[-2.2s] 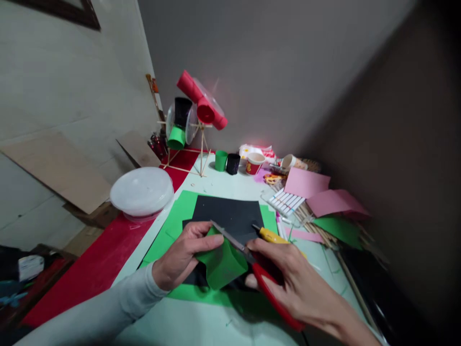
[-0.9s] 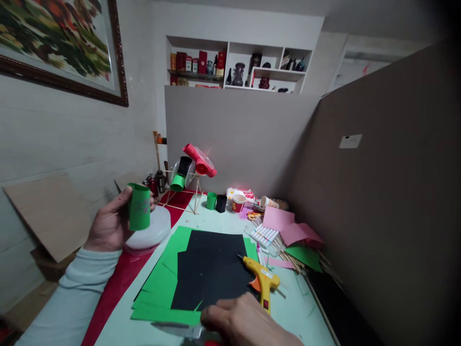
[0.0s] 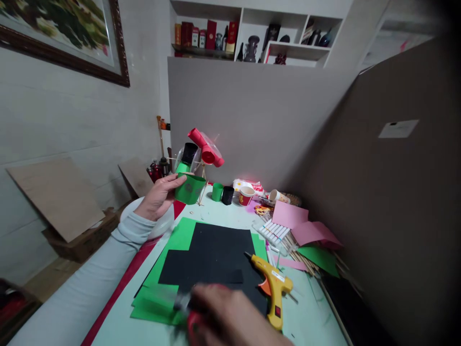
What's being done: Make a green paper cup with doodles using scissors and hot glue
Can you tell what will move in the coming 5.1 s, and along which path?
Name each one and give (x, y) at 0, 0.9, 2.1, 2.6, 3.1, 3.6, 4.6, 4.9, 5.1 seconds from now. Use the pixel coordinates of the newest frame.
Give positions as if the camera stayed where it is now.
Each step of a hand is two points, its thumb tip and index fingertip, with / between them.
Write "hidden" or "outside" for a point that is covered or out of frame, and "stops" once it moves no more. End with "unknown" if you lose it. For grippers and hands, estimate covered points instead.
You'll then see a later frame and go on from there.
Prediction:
green paper cup with doodles: (190, 188) (228, 223) (236, 238) (242, 242) (234, 259) (222, 266) stops
left hand: (188, 178)/(190, 175) (225, 208)/(230, 207) (226, 241)/(232, 230) (229, 220)/(236, 231) (240, 241)/(246, 224) (227, 282)/(231, 253) (221, 268)/(220, 265) (222, 272)/(222, 262) (220, 271)/(220, 249)

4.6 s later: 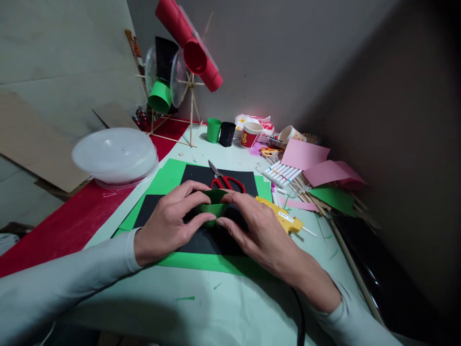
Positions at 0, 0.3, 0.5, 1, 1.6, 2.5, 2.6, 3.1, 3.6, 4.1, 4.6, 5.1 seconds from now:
green paper cup with doodles: (213, 207) (212, 204) (211, 206) (212, 203) (214, 205) (219, 203) (224, 195) (225, 189) (215, 186) (223, 199) stops
left hand: (215, 210)/(212, 207) (216, 215)/(216, 203) (212, 213)/(213, 187) (214, 217)/(209, 167) (213, 221)/(208, 166) (211, 219)/(211, 173) (208, 206)/(204, 169) (210, 197)/(205, 199) (209, 196)/(207, 198) (213, 205)/(211, 214) (215, 201)/(216, 213) (212, 196)/(211, 213)
right hand: (221, 219)/(218, 206) (225, 219)/(216, 203) (227, 219)/(217, 193) (222, 222)/(227, 174) (224, 225)/(224, 181) (234, 214)/(227, 220) (238, 207)/(230, 210) (249, 210)/(234, 212) (262, 191)/(255, 183) (243, 199)/(244, 204) (239, 202)/(243, 200) (252, 192)/(245, 191)

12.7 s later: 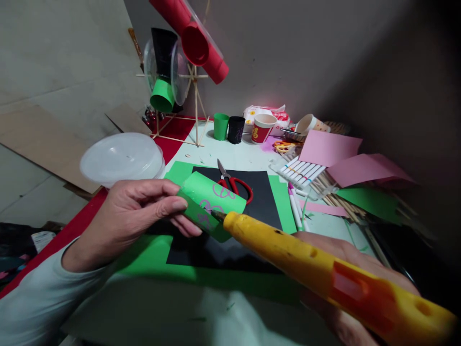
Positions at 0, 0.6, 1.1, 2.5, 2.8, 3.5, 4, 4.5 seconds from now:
green paper cup with doodles: (210, 204) (206, 201) (198, 193) (200, 199) (211, 205) (206, 212) (230, 209) (237, 216)
yellow hot glue gun: hidden hidden (330, 258) (284, 257) stops
left hand: (194, 201)/(186, 211) (190, 196)/(182, 205) (180, 188)/(175, 198) (190, 196)/(179, 191) (210, 218)/(208, 207) (212, 222)/(196, 221) (200, 202)/(203, 209) (201, 196)/(199, 218)

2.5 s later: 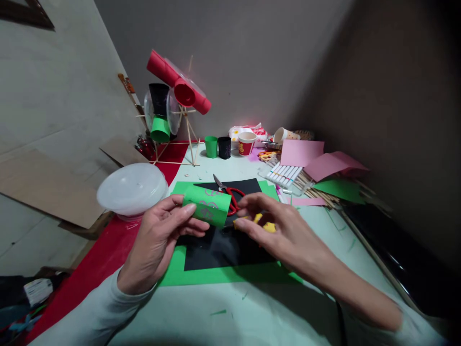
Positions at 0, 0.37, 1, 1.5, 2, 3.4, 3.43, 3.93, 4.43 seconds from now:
green paper cup with doodles: (207, 207) (216, 210) (214, 216) (231, 211) (237, 215) (231, 210) (233, 212) (241, 212) (256, 189)
left hand: (200, 205)/(190, 204) (218, 219)/(214, 213) (219, 224)/(206, 226) (208, 208)/(211, 215) (208, 204)/(208, 224) (227, 225)/(222, 224) (227, 226)/(223, 224) (225, 224)/(227, 210) (224, 220)/(225, 214)
right hand: (237, 219)/(242, 217) (226, 215)/(229, 210) (229, 223)/(232, 221) (245, 207)/(248, 206) (242, 197)/(246, 204) (249, 214)/(242, 170) (243, 231)/(239, 169) (223, 238)/(236, 167) (243, 200)/(255, 155)

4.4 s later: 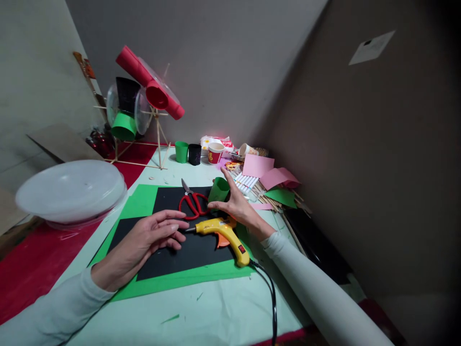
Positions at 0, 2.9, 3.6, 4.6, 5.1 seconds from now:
left hand: (186, 223)/(188, 217) (218, 204)/(220, 186) (217, 196)/(220, 191) (211, 193)/(209, 198) (207, 179)/(207, 177)
right hand: (206, 205)/(220, 164) (234, 209)/(217, 189) (242, 183)/(238, 183) (223, 200)/(217, 202) (242, 182)/(239, 175)

